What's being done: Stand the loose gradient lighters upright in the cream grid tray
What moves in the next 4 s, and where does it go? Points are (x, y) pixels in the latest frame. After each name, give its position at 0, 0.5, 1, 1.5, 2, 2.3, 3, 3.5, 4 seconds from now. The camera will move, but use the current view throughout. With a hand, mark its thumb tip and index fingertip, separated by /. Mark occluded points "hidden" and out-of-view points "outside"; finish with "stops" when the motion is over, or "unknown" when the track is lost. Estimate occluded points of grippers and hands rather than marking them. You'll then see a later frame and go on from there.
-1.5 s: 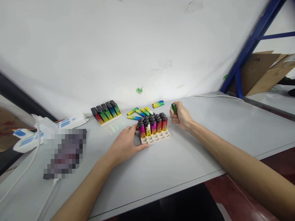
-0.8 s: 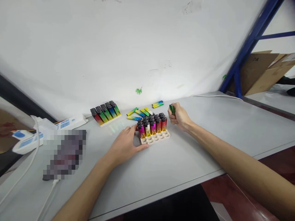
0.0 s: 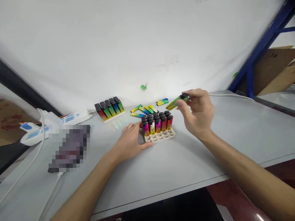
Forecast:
cream grid tray: (159, 136) (156, 137) (153, 138) (161, 135) stops
green-yellow gradient lighter: (177, 102) (150, 132) stops
green-yellow gradient lighter: (162, 100) (162, 100) (162, 100) (160, 101) (179, 113) (179, 112) (182, 110) stops
blue-yellow gradient lighter: (163, 103) (163, 103) (163, 103) (160, 104) (173, 112) stops
left hand: (153, 142)/(146, 125) (153, 140)/(148, 130) (151, 135)/(145, 129) (153, 138)/(145, 129) (151, 136)/(145, 127) (150, 135)/(143, 127) (153, 144)/(145, 125) stops
right hand: (180, 101)/(183, 94) (148, 135)/(146, 130) (153, 128)/(149, 118) (161, 107)/(159, 102) (177, 116)/(173, 113) (177, 114)/(180, 111) (180, 103)/(183, 114) (183, 103)/(187, 113) (182, 103)/(183, 114)

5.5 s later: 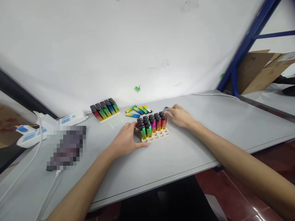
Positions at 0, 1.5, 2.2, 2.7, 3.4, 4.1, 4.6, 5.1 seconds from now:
cream grid tray: (154, 135) (154, 135) (154, 135) (154, 135) (154, 136) (154, 137) (155, 141) (156, 140)
blue-yellow gradient lighter: (166, 109) (174, 109) (176, 109) (174, 111) (160, 119) (155, 129) (155, 133) (155, 133)
left hand: (149, 144)/(141, 128) (148, 145)/(141, 129) (148, 144)/(140, 130) (148, 145)/(140, 129) (149, 145)/(141, 129) (149, 145)/(141, 129) (147, 152)/(140, 132) (147, 151)/(142, 134)
right hand: (167, 111)/(165, 110) (174, 100)/(174, 113) (174, 103)/(176, 112) (174, 103)/(169, 109) (158, 119)/(162, 111) (153, 127)/(155, 122) (158, 114)/(154, 109) (155, 120)/(151, 114)

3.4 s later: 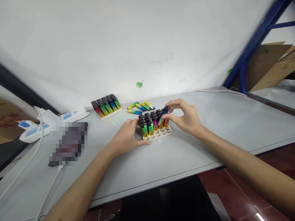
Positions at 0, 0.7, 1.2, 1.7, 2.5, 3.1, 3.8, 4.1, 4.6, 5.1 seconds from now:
blue-yellow gradient lighter: (164, 115) (158, 125) (159, 129) stops
white-yellow gradient lighter: (150, 106) (150, 106) (150, 106) (153, 106) (164, 106) (169, 106) (171, 103) (167, 106) (166, 107) (168, 105)
left hand: (151, 142)/(142, 126) (151, 142)/(142, 126) (149, 149)/(142, 129) (149, 148)/(144, 131) (149, 147)/(143, 131) (150, 146)/(143, 132) stops
right hand: (162, 115)/(165, 107) (155, 124)/(158, 118) (160, 111)/(156, 106) (158, 117)/(153, 110) (168, 108)/(171, 107) (166, 102)/(167, 106) (167, 103)/(168, 102) (167, 101)/(168, 110) (165, 102)/(168, 112) (169, 100)/(165, 109)

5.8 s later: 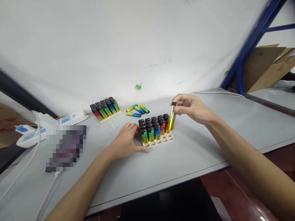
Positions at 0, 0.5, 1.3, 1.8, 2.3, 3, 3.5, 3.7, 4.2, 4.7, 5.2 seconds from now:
cream grid tray: (158, 139) (158, 138) (158, 139) (158, 139) (158, 139) (158, 139) (156, 138) (153, 135) stops
white-yellow gradient lighter: (172, 117) (163, 130) (165, 130) (158, 126) stops
blue-yellow gradient lighter: (134, 114) (134, 114) (134, 114) (137, 113) (151, 117) (167, 108) (174, 104) (174, 103) (176, 108) (176, 107) (177, 106)
left hand: (150, 151)/(144, 131) (149, 150)/(144, 131) (146, 151)/(141, 135) (130, 119)/(137, 114) (140, 123)/(148, 118) (138, 109)/(145, 109) (157, 129)/(150, 111) (155, 127)/(149, 112) (152, 135)/(148, 114) stops
right hand: (173, 109)/(173, 106) (164, 134)/(164, 125) (166, 132)/(167, 126) (175, 97)/(165, 111) (162, 119)/(156, 117) (170, 98)/(170, 103) (169, 104)/(169, 103) (169, 101)/(166, 103) (174, 101)/(177, 112) (174, 101)/(177, 110) (176, 98)/(177, 108)

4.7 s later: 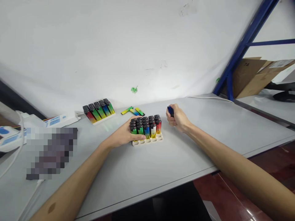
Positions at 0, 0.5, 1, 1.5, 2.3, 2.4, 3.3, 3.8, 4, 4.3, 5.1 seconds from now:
blue-yellow gradient lighter: (171, 111) (172, 110) (163, 114) (158, 126) (155, 124) stops
green-yellow gradient lighter: (140, 112) (140, 112) (140, 112) (140, 112) (140, 112) (140, 112) (155, 114) (161, 115) (170, 114) (172, 116) (172, 116)
blue-yellow gradient lighter: (135, 113) (135, 113) (135, 113) (135, 113) (135, 113) (135, 113) hidden hidden (165, 115) (166, 118) (166, 118)
green-yellow gradient lighter: (127, 110) (127, 110) (127, 110) (127, 110) (127, 110) (127, 110) (124, 111) (154, 113) (159, 111) stops
left hand: (147, 137)/(143, 119) (148, 137)/(144, 119) (147, 135)/(139, 114) (146, 134)/(140, 116) (142, 137)/(144, 120) (136, 124)/(144, 121) (136, 130)/(143, 121) (143, 137)/(141, 123) (142, 140)/(136, 125) (142, 145)/(135, 127) (139, 141)/(132, 131)
right hand: (169, 105)/(172, 114) (171, 102)/(172, 113) (163, 110)/(166, 115) (160, 122)/(162, 120) (160, 121)/(164, 125) (163, 109)/(165, 122) (129, 116)/(125, 110) (163, 118)/(155, 113) (164, 120)/(164, 111) (170, 116)/(176, 116) (173, 117)/(179, 120)

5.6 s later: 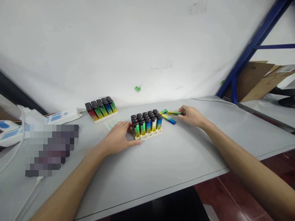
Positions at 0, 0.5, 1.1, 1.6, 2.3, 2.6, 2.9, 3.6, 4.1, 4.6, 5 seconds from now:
cream grid tray: (148, 133) (148, 132) (148, 132) (148, 132) (148, 132) (148, 132) (142, 139) (141, 139) (147, 133) stops
green-yellow gradient lighter: (176, 113) (179, 107) (177, 108) (176, 115) (177, 112) (171, 113) (145, 133) (138, 133) (134, 133) stops
blue-yellow gradient lighter: (169, 119) (169, 119) (169, 119) (169, 119) (169, 119) (169, 119) (169, 119) (169, 119) (169, 119) (176, 117) (168, 113)
right hand: (179, 116)/(179, 114) (176, 108)/(174, 106) (173, 105)/(173, 108) (174, 108)/(179, 119) (177, 105)/(176, 116) (169, 111)/(168, 111) (144, 136)/(151, 127) (140, 137)/(148, 139) (168, 114)/(176, 120) (171, 107)/(173, 110) (164, 112)/(163, 115)

